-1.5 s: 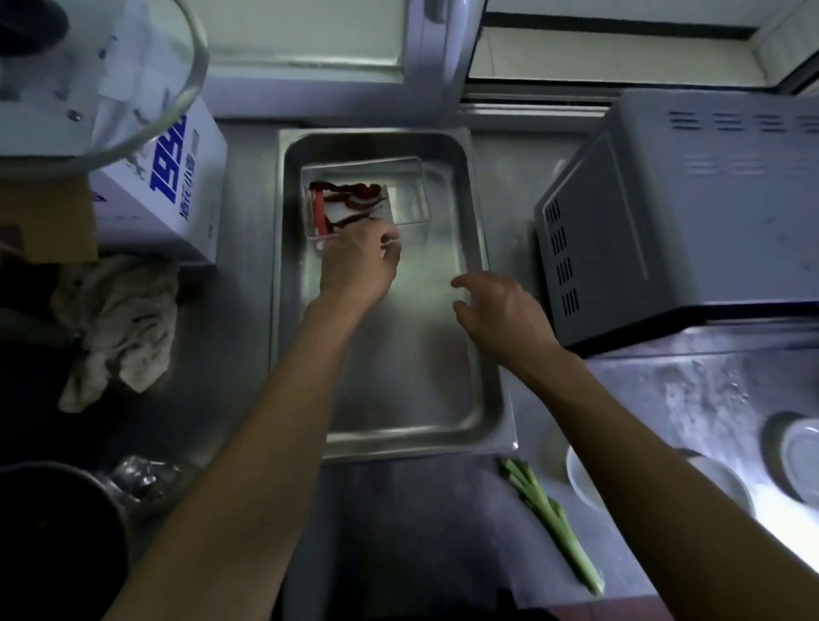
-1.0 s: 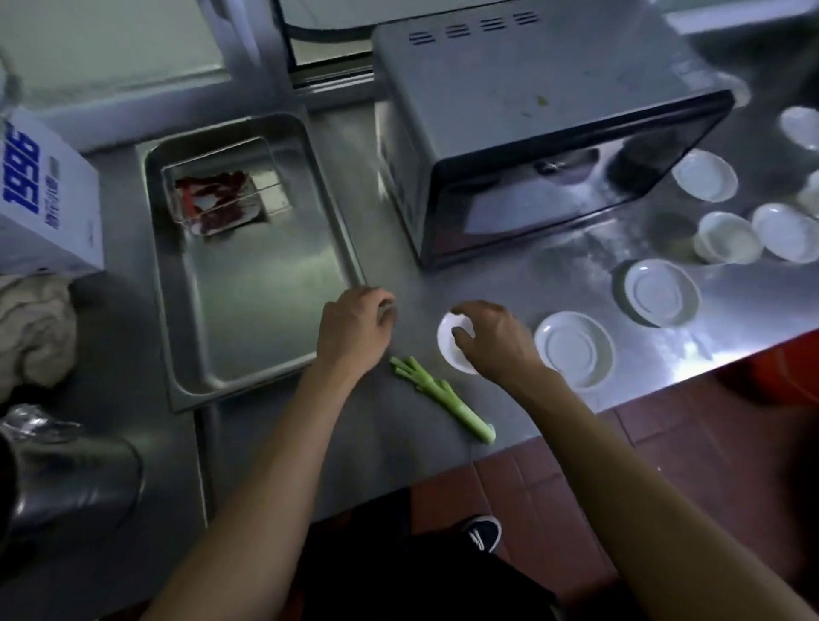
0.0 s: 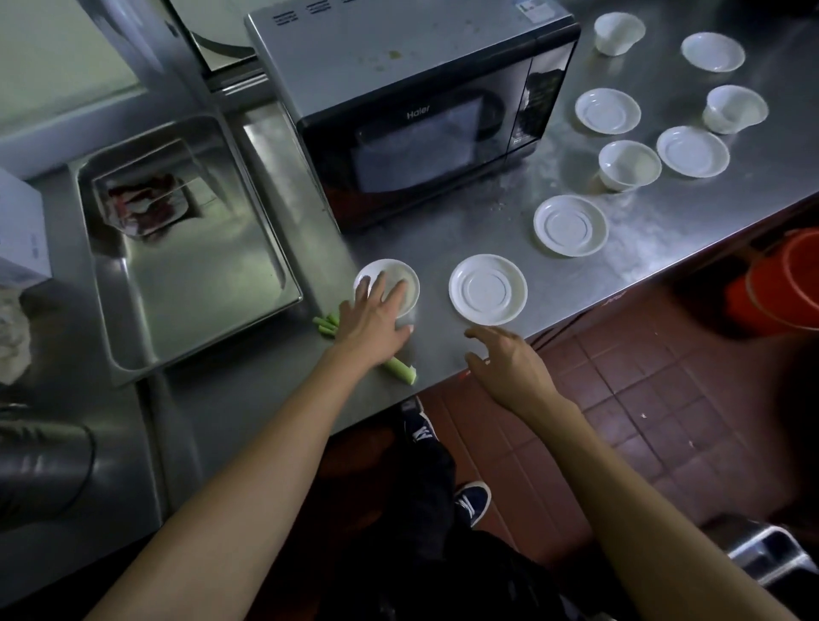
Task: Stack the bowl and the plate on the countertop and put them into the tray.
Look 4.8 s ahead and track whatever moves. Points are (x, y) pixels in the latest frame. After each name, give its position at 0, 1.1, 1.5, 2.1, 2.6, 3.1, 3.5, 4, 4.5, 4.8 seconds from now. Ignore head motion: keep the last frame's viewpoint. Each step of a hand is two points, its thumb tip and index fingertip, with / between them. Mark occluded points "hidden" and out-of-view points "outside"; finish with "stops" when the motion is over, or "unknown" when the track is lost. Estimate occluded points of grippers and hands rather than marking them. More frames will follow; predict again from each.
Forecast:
small white bowl: (388, 288) (455, 256) (586, 236) (600, 217) (578, 186) (591, 201) (589, 226) (512, 328) (403, 467) (361, 503)
small white bowl: (628, 165) (628, 165) (628, 165) (628, 165) (628, 165) (630, 168) (622, 185) (544, 260) (441, 376) (392, 404)
left hand: (409, 325)/(400, 283) (480, 288)/(467, 225) (619, 270)/(606, 206) (630, 247)/(617, 187) (608, 209)/(588, 156) (626, 212)/(592, 171) (633, 231)/(586, 195) (560, 318)/(498, 293) (456, 450)/(381, 438) (411, 478)/(326, 477)
right hand: (471, 357)/(467, 334) (520, 284)/(517, 267) (660, 251)/(652, 233) (666, 215)/(662, 189) (617, 185)/(618, 143) (625, 190)/(618, 148) (629, 212)/(606, 162) (559, 296)/(520, 245) (465, 421)/(409, 368) (415, 447)/(356, 396)

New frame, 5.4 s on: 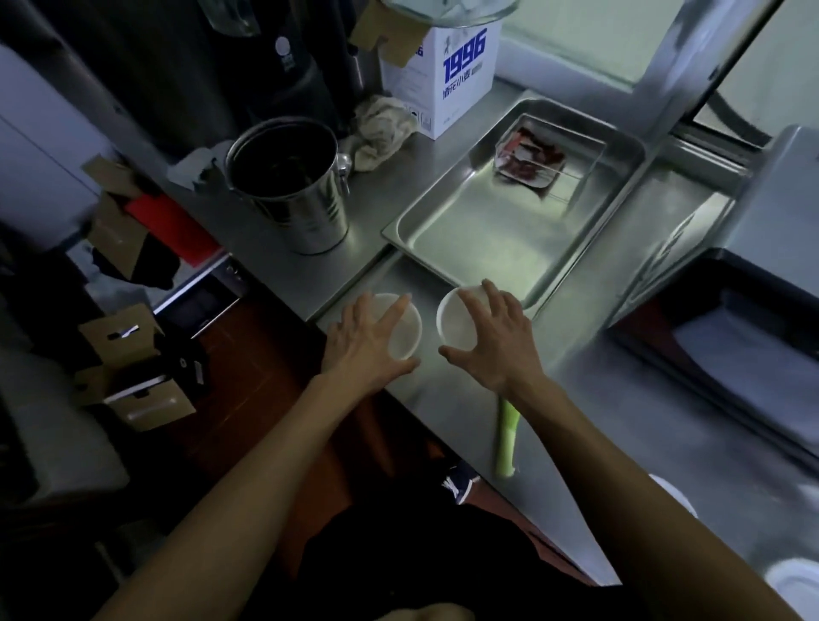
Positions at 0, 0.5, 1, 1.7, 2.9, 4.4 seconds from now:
small white bowl: (390, 327) (445, 244) (481, 188) (496, 188) hidden hidden
small white bowl: (468, 319) (523, 257) (525, 201) (536, 187) (485, 157) (504, 173)
left hand: (418, 360)/(405, 290) (467, 276)/(467, 214) (490, 217)/(503, 170) (501, 219)/(516, 170) (452, 165)/(457, 164) (539, 312)/(550, 297)
right hand: (442, 351)/(464, 292) (490, 287)/(525, 239) (494, 231)/(533, 196) (505, 221)/(545, 190) (462, 196)/(490, 166) (584, 348)/(613, 333)

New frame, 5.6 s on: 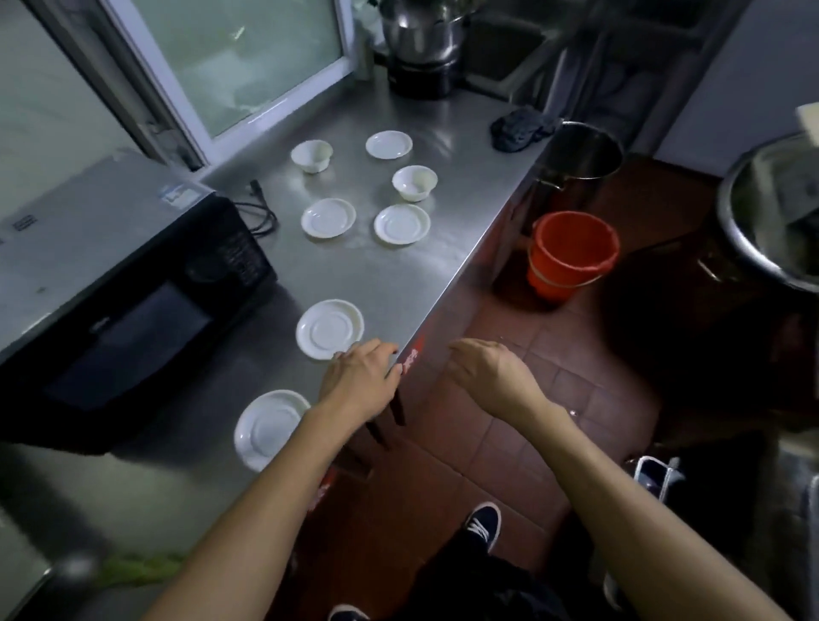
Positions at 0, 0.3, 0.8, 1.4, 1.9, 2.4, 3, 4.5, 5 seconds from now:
small white bowl: (415, 182) (415, 182) (415, 182) (415, 182) (415, 182) (398, 175) (365, 157) (351, 176) (322, 267)
small white bowl: (311, 156) (311, 156) (311, 156) (311, 156) (311, 156) (311, 156) (311, 156) (322, 213) (309, 337)
left hand: (399, 360)/(395, 346) (462, 317)/(458, 304) (468, 262)/(463, 256) (400, 204)/(395, 200) (380, 190)/(376, 190) (375, 176)/(367, 179) (325, 148)/(313, 142) (350, 203)/(308, 185) (344, 315)/(287, 307)
right hand: (455, 366)/(459, 361) (513, 320)/(507, 306) (504, 269)/(499, 257) (433, 203)/(430, 187) (412, 196)/(404, 170) (397, 189)/(383, 165) (364, 169)/(350, 147) (360, 195)/(331, 169) (342, 296)/(294, 267)

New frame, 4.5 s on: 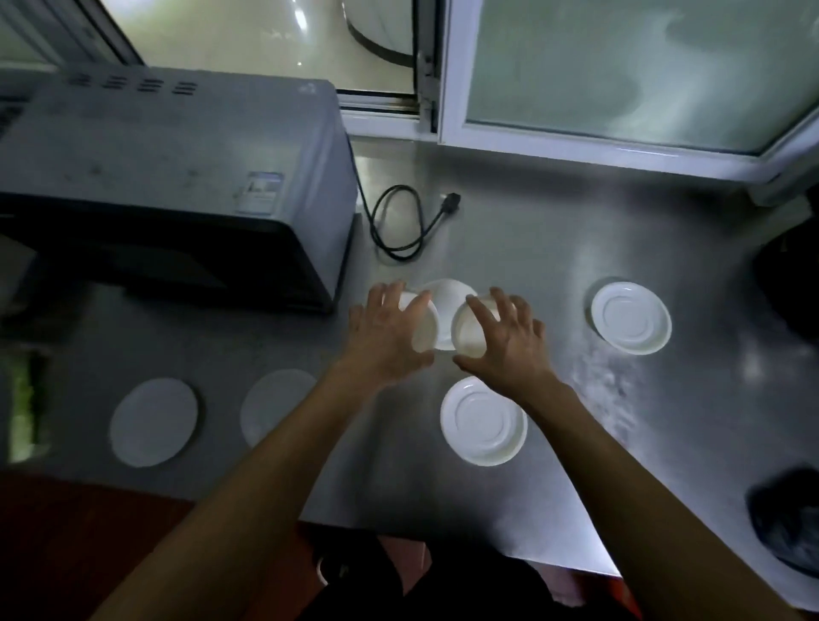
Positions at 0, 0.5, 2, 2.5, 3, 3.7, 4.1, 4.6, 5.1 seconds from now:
small white bowl: (484, 328) (276, 397) outside outside outside outside outside outside outside
small white bowl: (406, 323) (176, 439) outside outside outside outside outside outside hidden
left hand: (432, 355)/(423, 288) (208, 471)/(181, 401) outside outside outside outside outside outside outside
right hand: (456, 359)/(473, 296) (250, 445)/(254, 367) outside outside outside outside outside outside outside

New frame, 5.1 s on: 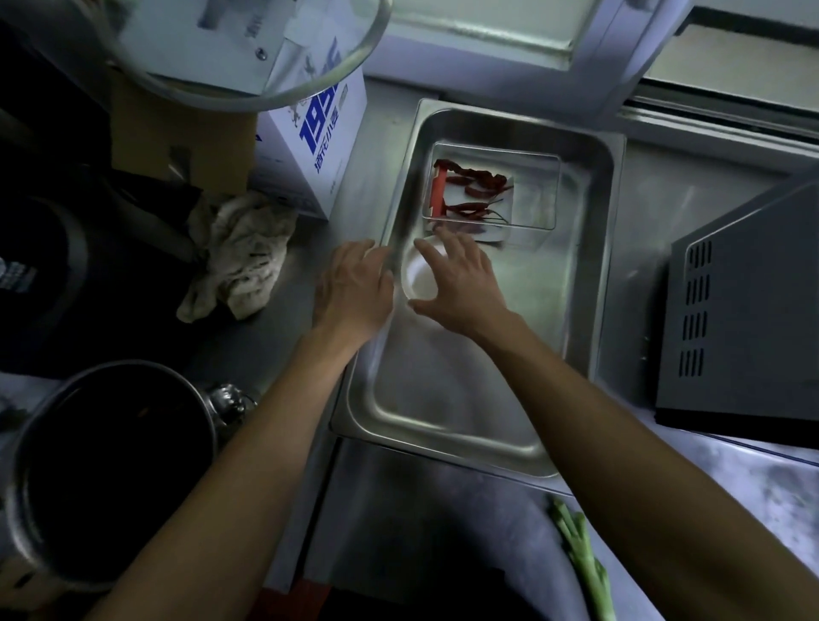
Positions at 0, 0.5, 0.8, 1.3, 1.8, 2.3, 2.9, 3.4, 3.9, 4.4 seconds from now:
left hand: (384, 271)/(384, 252) (394, 272)/(393, 253) (394, 294)/(396, 275) (522, 437)/(525, 395) outside outside outside outside outside outside
right hand: (410, 303)/(421, 238) (407, 301)/(425, 239) (417, 306)/(438, 256) (577, 459)/(598, 419) outside outside outside outside outside outside

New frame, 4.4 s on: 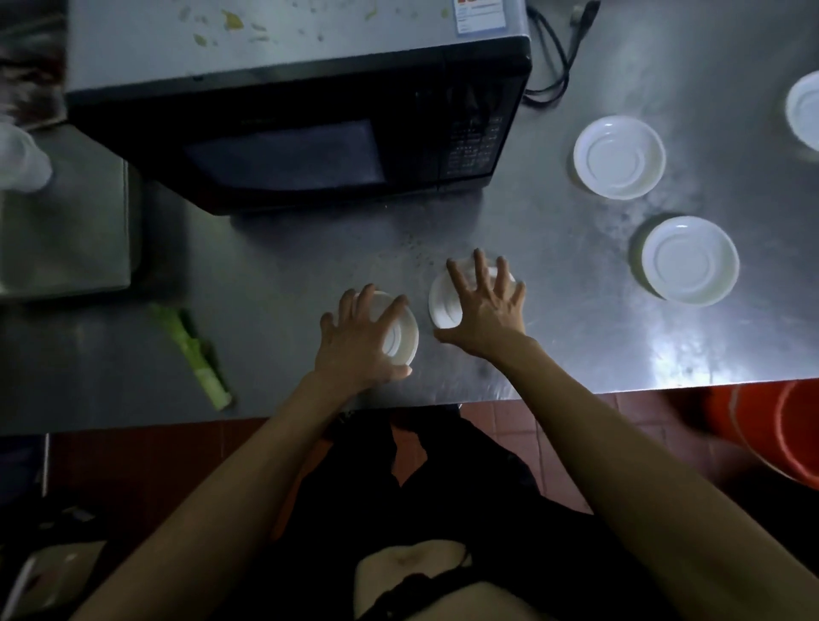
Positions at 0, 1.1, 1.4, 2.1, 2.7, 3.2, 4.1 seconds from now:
small white plate: (377, 333) (63, 498) outside outside outside (62, 222) (31, 221)
small white plate: (472, 297) (173, 412) (79, 432) outside (47, 230) (75, 225) (20, 212)
left hand: (410, 371)/(402, 299) (134, 505)/(58, 445) (67, 521)/outside outside (26, 268)/outside (106, 252)/(99, 191) outside/(7, 223)
right hand: (431, 334)/(454, 261) (168, 463)/(131, 380) (91, 486)/(36, 404) (5, 371)/outside (44, 279)/(36, 193) (62, 271)/(80, 190) (19, 252)/(26, 175)

